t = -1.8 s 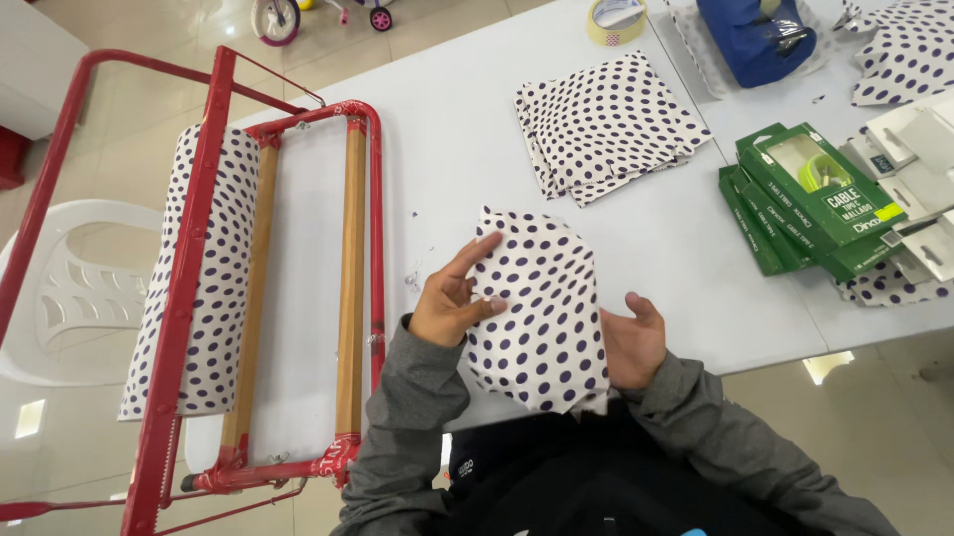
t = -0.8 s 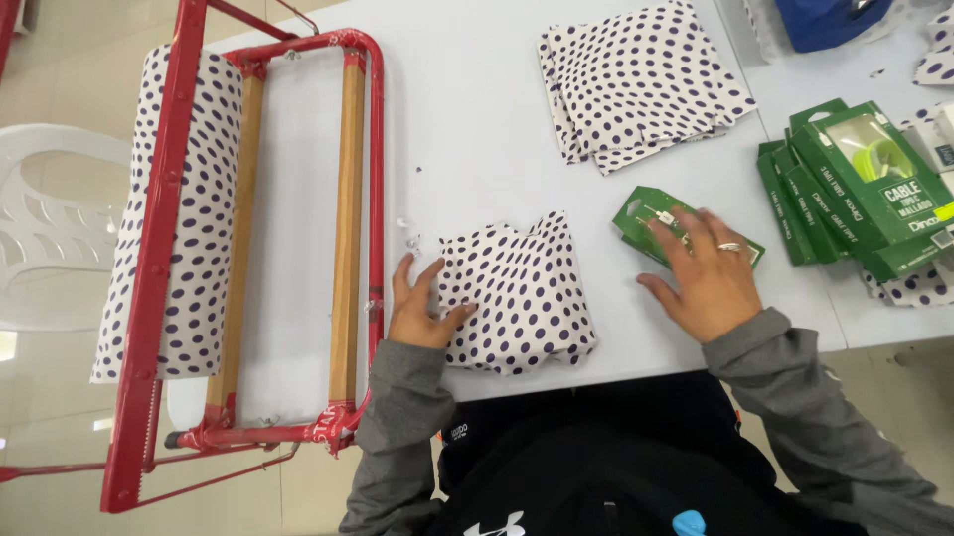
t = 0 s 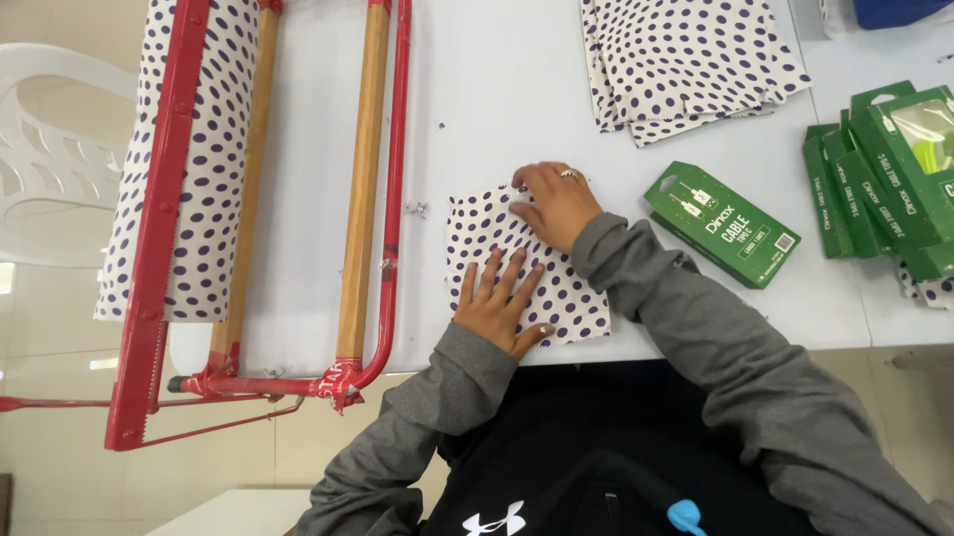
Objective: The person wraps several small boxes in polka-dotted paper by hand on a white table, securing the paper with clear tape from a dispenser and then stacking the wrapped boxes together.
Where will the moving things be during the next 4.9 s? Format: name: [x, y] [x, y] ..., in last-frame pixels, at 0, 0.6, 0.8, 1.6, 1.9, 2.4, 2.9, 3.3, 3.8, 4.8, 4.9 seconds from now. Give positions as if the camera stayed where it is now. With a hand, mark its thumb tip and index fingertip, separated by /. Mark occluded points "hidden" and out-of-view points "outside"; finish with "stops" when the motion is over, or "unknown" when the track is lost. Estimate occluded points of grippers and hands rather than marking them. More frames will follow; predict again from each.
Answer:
single polka-dot paper sheet: [525, 268] [530, 289] [534, 289] [539, 211] [567, 242] [560, 264] [568, 301] [586, 318] [714, 118] [664, 40] [664, 43]
left hand: [556, 327]/[543, 266] [523, 210]/[505, 189] [519, 210]/[510, 190] [436, 229]/[447, 246] [445, 261]/[456, 262] [481, 266]/[476, 291] [502, 233]/[490, 213] [521, 248]/[511, 248] [540, 180]/[494, 96] [596, 60]/[584, 49] [598, 61]/[569, 40]
right hand: [515, 206]/[518, 183] [524, 204]/[534, 196] [526, 206]/[526, 197] [604, 146]/[600, 145] [646, 197]/[626, 191] [647, 246]/[614, 208] [660, 285]/[625, 259] [686, 293]/[653, 264] [911, 79]/outside [753, 79]/[761, 53] [751, 59]/[772, 28]

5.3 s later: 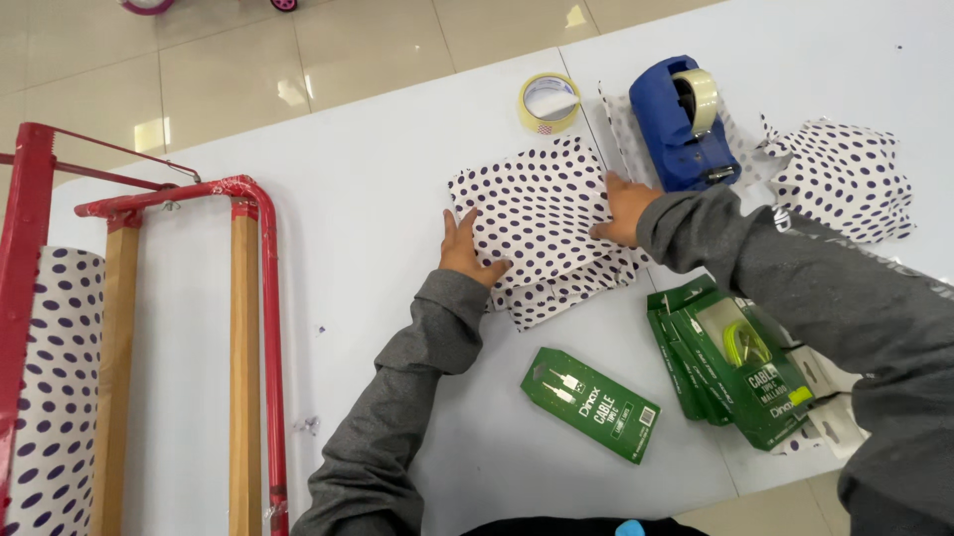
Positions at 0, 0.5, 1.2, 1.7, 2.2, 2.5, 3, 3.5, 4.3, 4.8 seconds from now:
green box with red cable: [590, 404] [590, 404] [590, 404] [612, 407] [744, 382] [756, 364] [747, 357] [738, 339] [496, 400] [476, 411]
stack of green cable boxes: [729, 362] [729, 362] [729, 362] [729, 362] [729, 362] [729, 362] [718, 363] [713, 348] [503, 397] [469, 402]
left hand: [506, 263]/[474, 210] [543, 335]/[514, 283] [548, 449]/[554, 418] [542, 417]/[547, 400] [694, 387]/[668, 308] [699, 344]/[695, 298] [702, 295]/[699, 254] [680, 277]/[673, 238] [441, 339]/[444, 310] [409, 452]/[414, 384]
right hand: [589, 230]/[611, 175] [546, 339]/[536, 334] [592, 465]/[574, 457] [625, 461]/[644, 431] [825, 430]/[857, 399] [804, 437]/[869, 396] [802, 459]/[809, 427] [822, 418]/[800, 380] [556, 488]/[568, 454] [527, 421]/[506, 363]

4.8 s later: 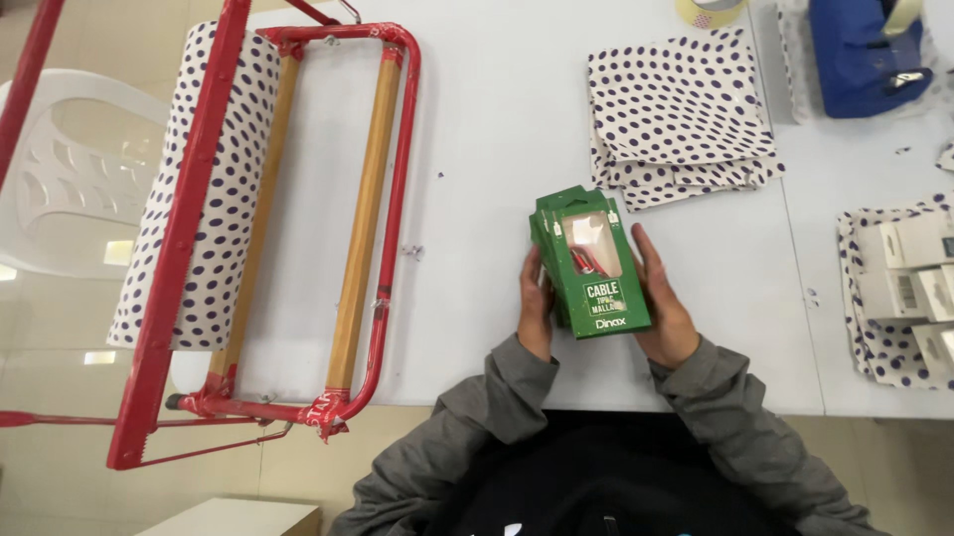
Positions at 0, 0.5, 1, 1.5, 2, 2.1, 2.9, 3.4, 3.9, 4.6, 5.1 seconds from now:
single polka-dot paper sheet: [678, 100] [678, 100] [678, 100] [681, 92] [675, 100] [686, 90] [658, 143] [631, 151] [640, 138] stops
green box with red cable: [593, 265] [479, 125] [434, 76] [447, 53] stops
stack of green cable boxes: [581, 265] [486, 130] [451, 95] [467, 85] stops
stack of polka-dot paper sheets: [683, 118] [683, 118] [683, 118] [680, 109] [676, 114] [686, 98] [661, 147] [634, 157] [643, 144] stops
blue tape dispenser: [869, 48] [869, 48] [869, 48] [869, 48] [869, 48] [869, 48] [869, 48] [875, 18] [885, 8] outside outside
left hand: [526, 282]/[530, 242] [441, 131]/[455, 113] [380, 100]/[391, 76] [621, 107]/[583, 97] [622, 136]/[597, 72] [616, 127]/[606, 70] [606, 170]/[580, 129] [599, 161]/[545, 114] [604, 162]/[567, 117] [552, 130]/[564, 125] [629, 173]/[622, 174]
right hand: [658, 263]/[636, 225] [485, 111]/[515, 86] [476, 55]/[477, 45] [704, 140]/[745, 107] [734, 125]/[805, 88] [790, 108]/[809, 70] [754, 162]/[785, 129] [833, 68]/outside [852, 47]/outside outside outside

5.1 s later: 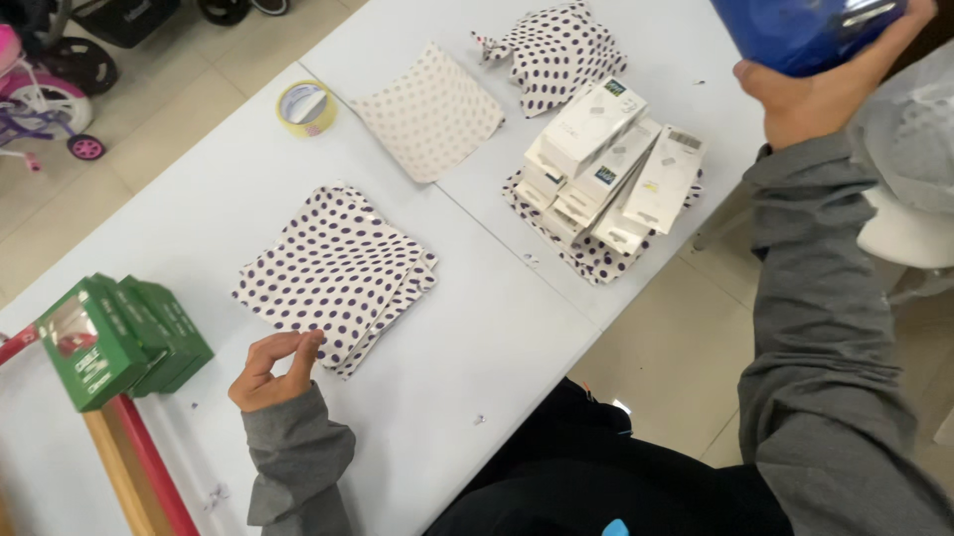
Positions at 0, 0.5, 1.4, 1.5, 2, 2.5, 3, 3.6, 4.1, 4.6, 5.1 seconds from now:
blue tape dispenser: [805, 24] [728, 86] [716, 97] stops
bunch of white boxes with polka-dot sheets: [608, 171] [608, 171] [607, 170] [614, 170] [627, 225] [600, 336] [563, 381] [547, 386] [548, 393] [540, 385] [476, 346]
left hand: [315, 333]/[309, 340] [508, 262]/[484, 230] [511, 198]/[517, 185] [521, 209]/[523, 195] [546, 286]/[543, 275] [515, 392]/[514, 387] [497, 460]/[489, 470] [446, 452]/[442, 413] [452, 386]/[478, 402] [442, 385]/[458, 404] [365, 340]/[410, 340]
right hand: [744, 60]/[898, 14] [707, 122]/[788, 97] [682, 197]/[699, 191] [683, 194]/[697, 193] [689, 235]/[686, 235] [685, 318]/[645, 313] [657, 350]/[612, 322] [654, 370]/[604, 331] [630, 382]/[592, 329] [622, 364]/[562, 349] [545, 289]/[482, 312]

